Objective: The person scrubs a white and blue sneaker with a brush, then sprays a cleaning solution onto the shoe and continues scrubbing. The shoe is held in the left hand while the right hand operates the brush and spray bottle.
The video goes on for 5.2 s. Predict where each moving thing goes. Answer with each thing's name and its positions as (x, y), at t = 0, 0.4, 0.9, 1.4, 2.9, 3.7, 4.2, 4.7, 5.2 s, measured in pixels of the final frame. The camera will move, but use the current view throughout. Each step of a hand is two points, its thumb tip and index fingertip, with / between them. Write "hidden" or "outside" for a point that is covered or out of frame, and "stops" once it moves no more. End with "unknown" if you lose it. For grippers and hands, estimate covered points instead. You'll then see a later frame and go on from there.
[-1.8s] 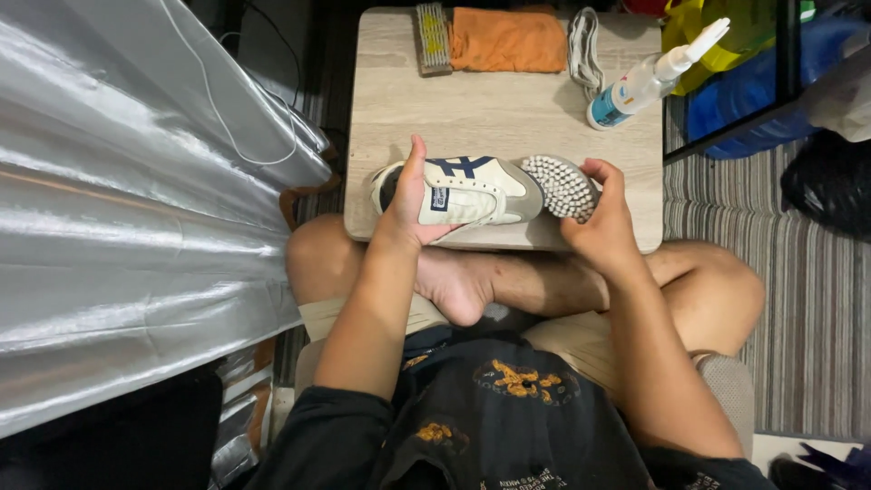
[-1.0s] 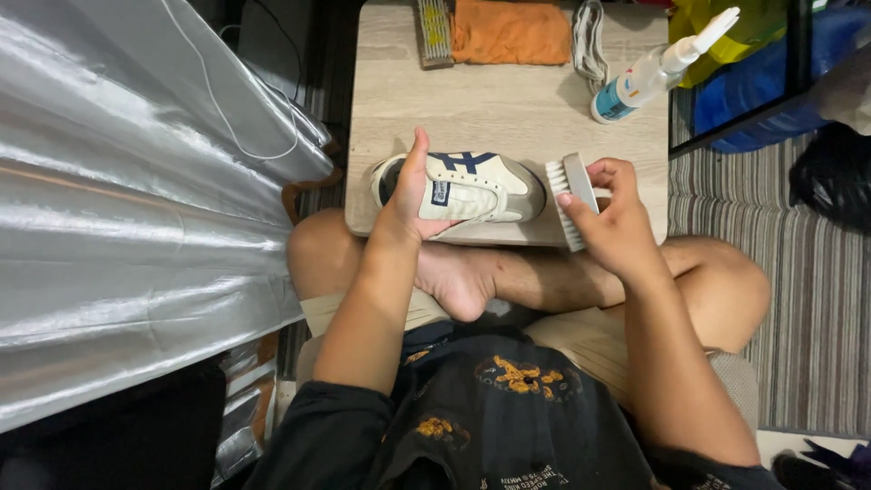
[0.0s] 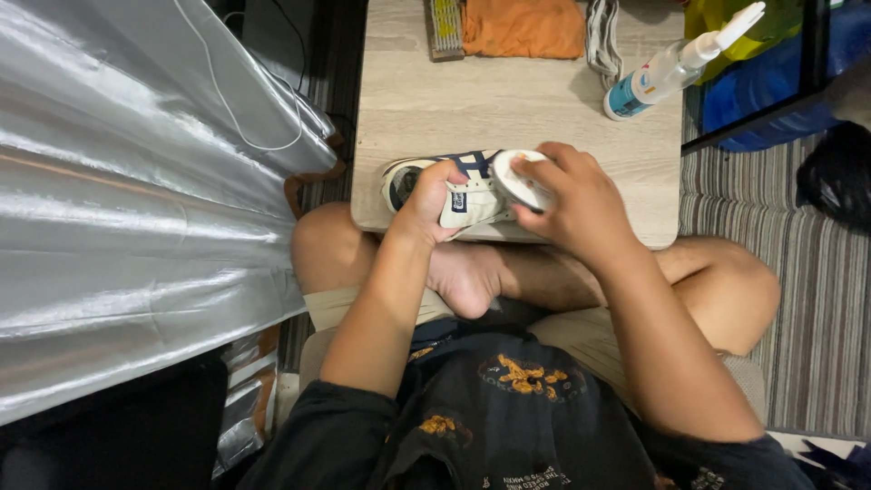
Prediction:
white oval scrub brush: (524, 181) (527, 180) (540, 167) (511, 144) (524, 155) (514, 155) (539, 159) (559, 173) (526, 143)
left hand: (471, 180)/(496, 167) (480, 177)/(505, 166) (477, 165)/(506, 151) (469, 168)/(495, 154) (470, 160)/(496, 149) (468, 155)/(491, 148) (472, 151)/(500, 145) (472, 152)/(499, 143) (470, 161)/(491, 151)
right hand: (519, 208)/(518, 166) (517, 206)/(518, 164) (526, 195)/(531, 154) (497, 171)/(501, 129) (511, 183)/(515, 139) (509, 186)/(506, 145) (534, 193)/(530, 151) (555, 206)/(550, 162) (513, 170)/(518, 127)

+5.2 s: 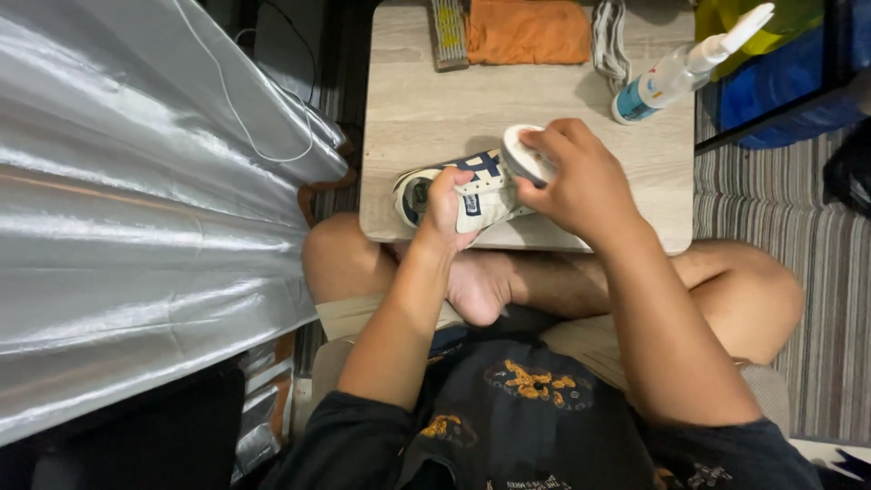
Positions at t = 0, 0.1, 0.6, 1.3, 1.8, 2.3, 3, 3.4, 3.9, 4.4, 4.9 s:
white oval scrub brush: (532, 155) (546, 168) (530, 152) (540, 153) (580, 192) (552, 179) (542, 178) (538, 174) (571, 187) (531, 159) (547, 172)
right hand: (520, 183)/(524, 140) (533, 197)/(538, 153) (519, 178)/(524, 136) (527, 180)/(533, 138) (572, 222)/(573, 179) (547, 213)/(545, 169) (537, 212)/(537, 169) (530, 205)/(531, 164) (560, 221)/(560, 178) (524, 190)/(521, 150) (541, 203)/(539, 163)

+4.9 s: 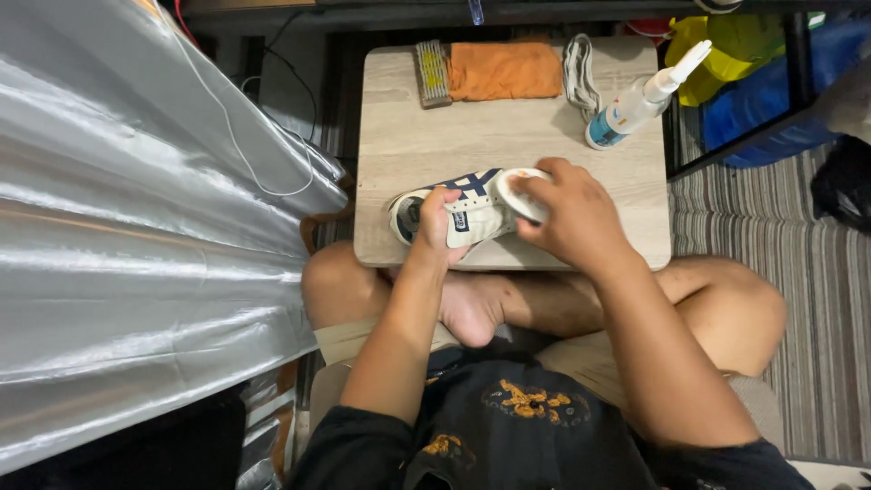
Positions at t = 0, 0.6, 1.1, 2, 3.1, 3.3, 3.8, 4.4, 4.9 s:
white oval scrub brush: (525, 195) (553, 201) (540, 193) (536, 205) (506, 173) (513, 177) (517, 176) (538, 209) (531, 205)
left hand: (466, 189)/(490, 181) (464, 191)/(485, 181) (458, 187)/(478, 179) (458, 189)/(479, 179) (454, 193)/(472, 185) (454, 189)/(475, 183) stops
right hand: (521, 224)/(517, 187) (551, 230)/(540, 193) (539, 224)/(530, 187) (523, 232)/(527, 191) (488, 197)/(497, 159) (497, 202)/(506, 164) (503, 202)/(510, 164) (528, 240)/(528, 201) (525, 236)/(522, 198)

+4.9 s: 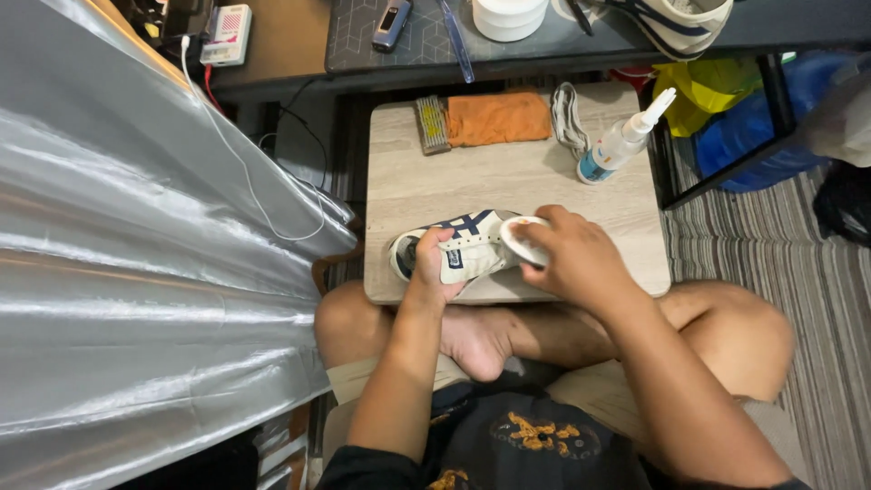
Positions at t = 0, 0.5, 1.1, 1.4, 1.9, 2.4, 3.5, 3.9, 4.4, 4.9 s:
white oval scrub brush: (528, 241) (494, 223) (511, 223) (522, 234) (499, 219) (527, 229) (510, 221) (531, 233) (538, 244) (506, 215)
right hand: (524, 270)/(519, 235) (491, 250)/(485, 215) (506, 252)/(502, 218) (520, 264)/(513, 230) (493, 246)/(490, 211) (521, 259)/(517, 223) (505, 249)/(500, 214) (527, 262)/(522, 228) (532, 273)/(527, 237) (499, 240)/(497, 206)

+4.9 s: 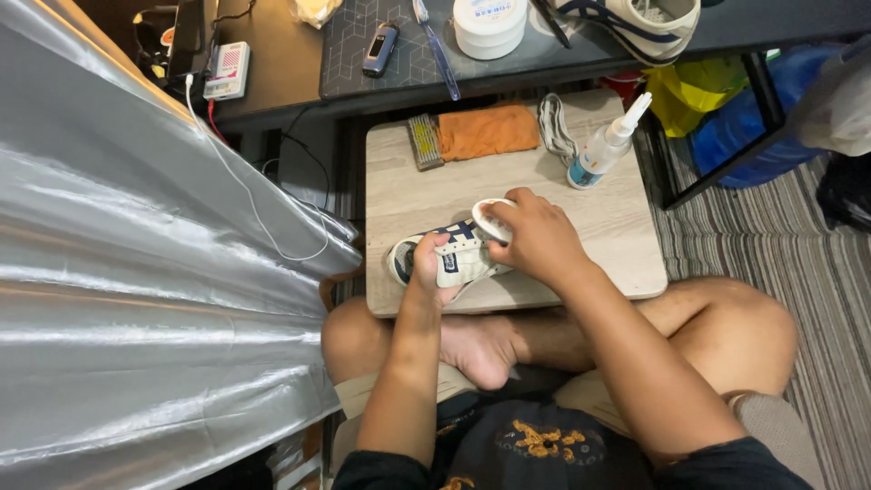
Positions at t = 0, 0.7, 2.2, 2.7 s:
white oval scrub brush: (497, 222) (501, 223) (488, 226) (510, 244)
right hand: (492, 246)/(488, 213) (495, 249)/(491, 215) (477, 250)/(481, 220) (497, 266)/(501, 234)

